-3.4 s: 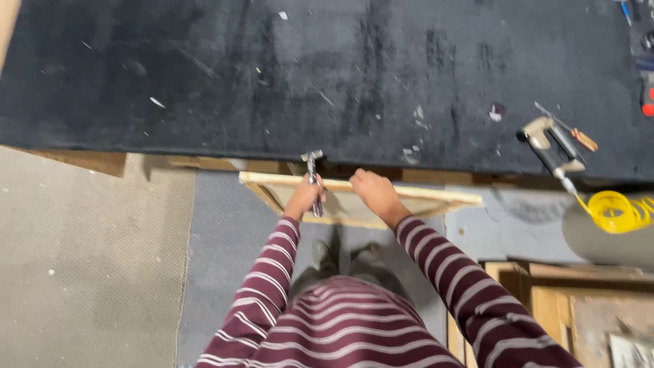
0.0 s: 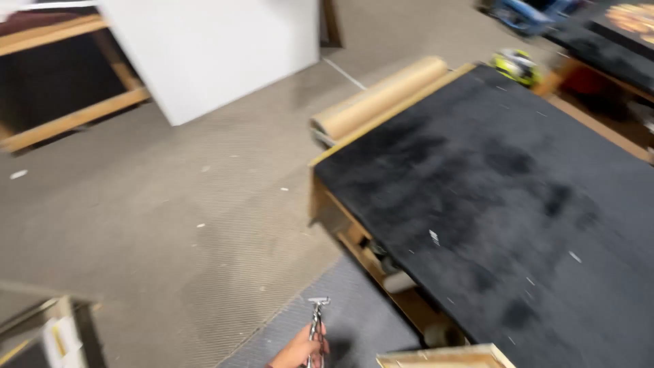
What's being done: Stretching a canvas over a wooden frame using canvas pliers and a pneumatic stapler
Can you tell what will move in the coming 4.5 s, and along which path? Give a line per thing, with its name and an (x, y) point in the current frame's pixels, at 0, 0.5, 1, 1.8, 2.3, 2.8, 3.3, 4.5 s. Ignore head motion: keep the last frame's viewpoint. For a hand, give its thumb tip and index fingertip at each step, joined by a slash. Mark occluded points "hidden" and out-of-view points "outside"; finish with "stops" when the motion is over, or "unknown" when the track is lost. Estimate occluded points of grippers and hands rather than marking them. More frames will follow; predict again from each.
painted canvas on wooden frame: (445, 359) (445, 359) (445, 359) (445, 359) outside outside outside outside
metal canvas pliers: (317, 325) (362, 344) (408, 363) outside outside outside outside outside

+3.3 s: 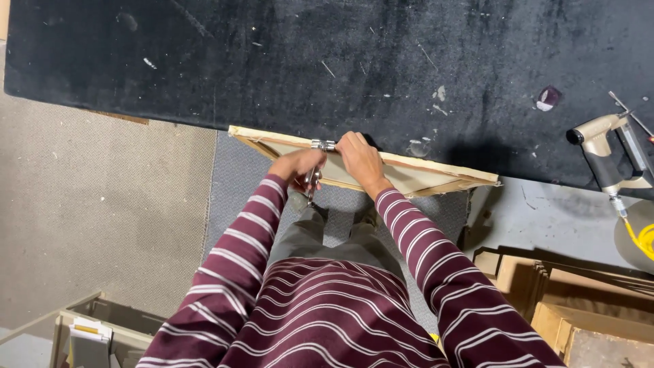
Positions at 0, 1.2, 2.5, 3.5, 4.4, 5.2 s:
metal canvas pliers: (316, 167) (313, 173) (318, 171) (318, 165) (326, 168) (325, 177)
pneumatic stapler with yellow coiled hose: (609, 153) (609, 153) (609, 150) (341, 113) (320, 115) (360, 108)
left hand: (321, 166)/(320, 177) (319, 180)/(320, 180) (320, 188)/(322, 190) (322, 188)/(325, 189) (328, 189)/(333, 191) (331, 197)/(335, 195)
right hand: (339, 148)/(341, 149) (334, 153)/(341, 152) (575, 177)/(615, 146) (357, 120)/(361, 113) (341, 118)/(343, 114) (380, 118)/(382, 110)

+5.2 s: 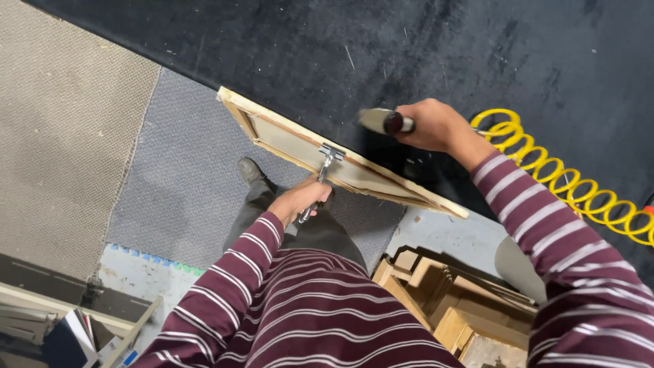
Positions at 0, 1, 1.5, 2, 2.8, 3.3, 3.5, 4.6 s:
painted canvas on wooden frame: (332, 158) (322, 212) (314, 218) (329, 194) (356, 179) (354, 175) (351, 173) (370, 181)
metal canvas pliers: (322, 176) (203, 309) (209, 297) (316, 243) (353, 238) (362, 237) (364, 235) (384, 215)
pneumatic stapler with yellow coiled hose: (390, 122) (482, 151) stops
left hand: (326, 201)/(326, 195) (217, 334)/(214, 316) (219, 323)/(219, 304) (311, 277)/(320, 254) (356, 268)/(361, 248) (365, 264)/(369, 248) (367, 264)/(371, 246) (389, 237)/(387, 223)
right hand: (399, 134)/(402, 126) (377, 283)/(375, 268) (372, 291)/(382, 279) (411, 237)/(413, 229) (417, 199)/(421, 196) (418, 190)/(423, 195) (417, 186)/(422, 186) (419, 199)/(426, 196)

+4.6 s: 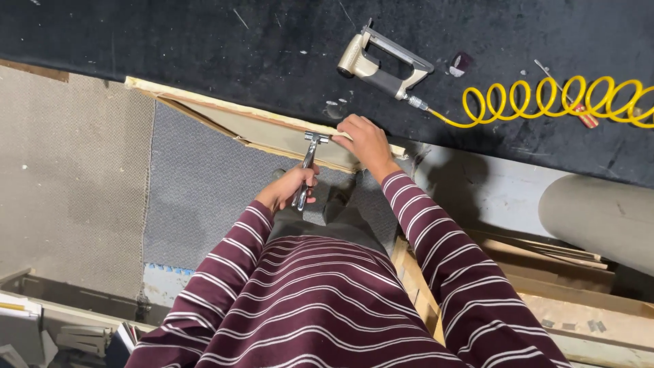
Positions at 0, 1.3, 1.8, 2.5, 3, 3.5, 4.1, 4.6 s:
painted canvas on wooden frame: (274, 129) (260, 129) (258, 129) (265, 123) (266, 122) (268, 121) (251, 111) (276, 120)
metal canvas pliers: (309, 164) (281, 193) (289, 184) (303, 148) (303, 144) (307, 145) (304, 132) (301, 141)
left hand: (314, 184)/(320, 174) (290, 213)/(296, 200) (297, 206)/(303, 193) (314, 153)/(312, 156) (311, 153)/(312, 155) (314, 158)/(315, 156) (310, 140)/(307, 144) (300, 159)/(303, 159)
right hand: (334, 137)/(340, 132) (324, 120)/(327, 124) (333, 131)/(333, 129) (331, 128)/(338, 133) (333, 124)/(339, 130) stops

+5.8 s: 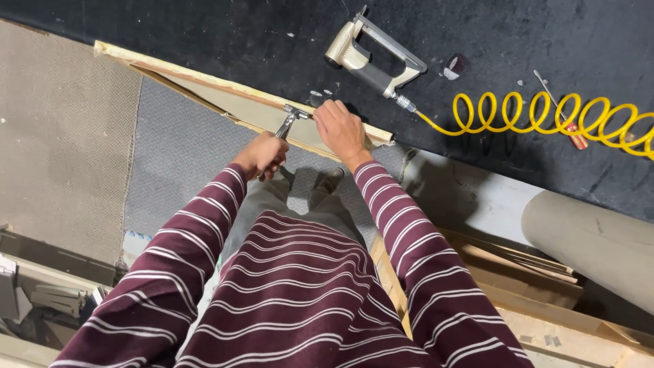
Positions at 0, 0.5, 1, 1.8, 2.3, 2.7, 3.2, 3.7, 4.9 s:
painted canvas on wooden frame: (250, 105) (243, 103) (202, 91) (233, 90) (227, 95) (231, 95) (246, 104) (244, 110) (244, 110)
metal canvas pliers: (283, 131) (285, 130) (274, 125) (287, 124) (286, 126) (283, 124) (299, 146) (308, 164) (316, 167)
pneumatic stapler with yellow coiled hose: (375, 56) (377, 51) (329, 68) (321, 73) (312, 74) (312, 71) (389, 42) (400, 44) (401, 51)
left hand: (286, 150)/(286, 156) (288, 153)/(286, 157) (287, 155)/(290, 161) (294, 156)/(296, 162) (294, 155)/(297, 161) (293, 155)/(296, 158) (308, 174)/(310, 169) (319, 193)/(323, 178) (324, 184)/(325, 172)
right hand: (315, 115)/(320, 117) (361, 80)/(369, 42) (349, 66)/(347, 71) (338, 60)/(327, 74) (332, 61)/(322, 71) (332, 59)/(322, 70) (385, 70)/(376, 37) (411, 86)/(407, 50) (398, 81)/(401, 63)

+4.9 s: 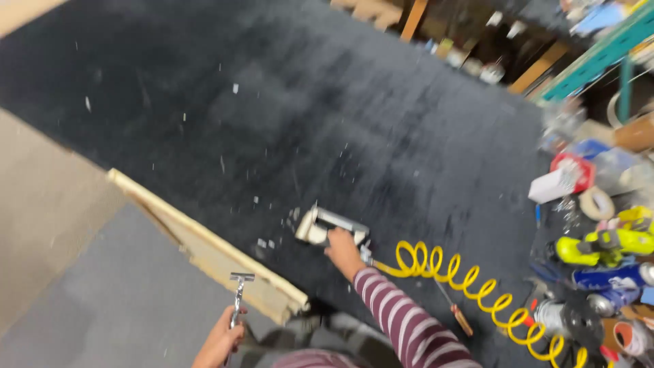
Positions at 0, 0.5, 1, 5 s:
metal canvas pliers: (237, 305) (295, 207) (301, 216) hidden
pneumatic stapler with yellow coiled hose: (331, 230) (376, 297) (401, 327) hidden
left hand: (242, 326)/(247, 315) (295, 220)/(291, 206) (437, 293)/(433, 289) unknown
right hand: (328, 251)/(331, 238) (366, 312)/(371, 308) (417, 343)/(414, 340) (580, 259)/(588, 269)

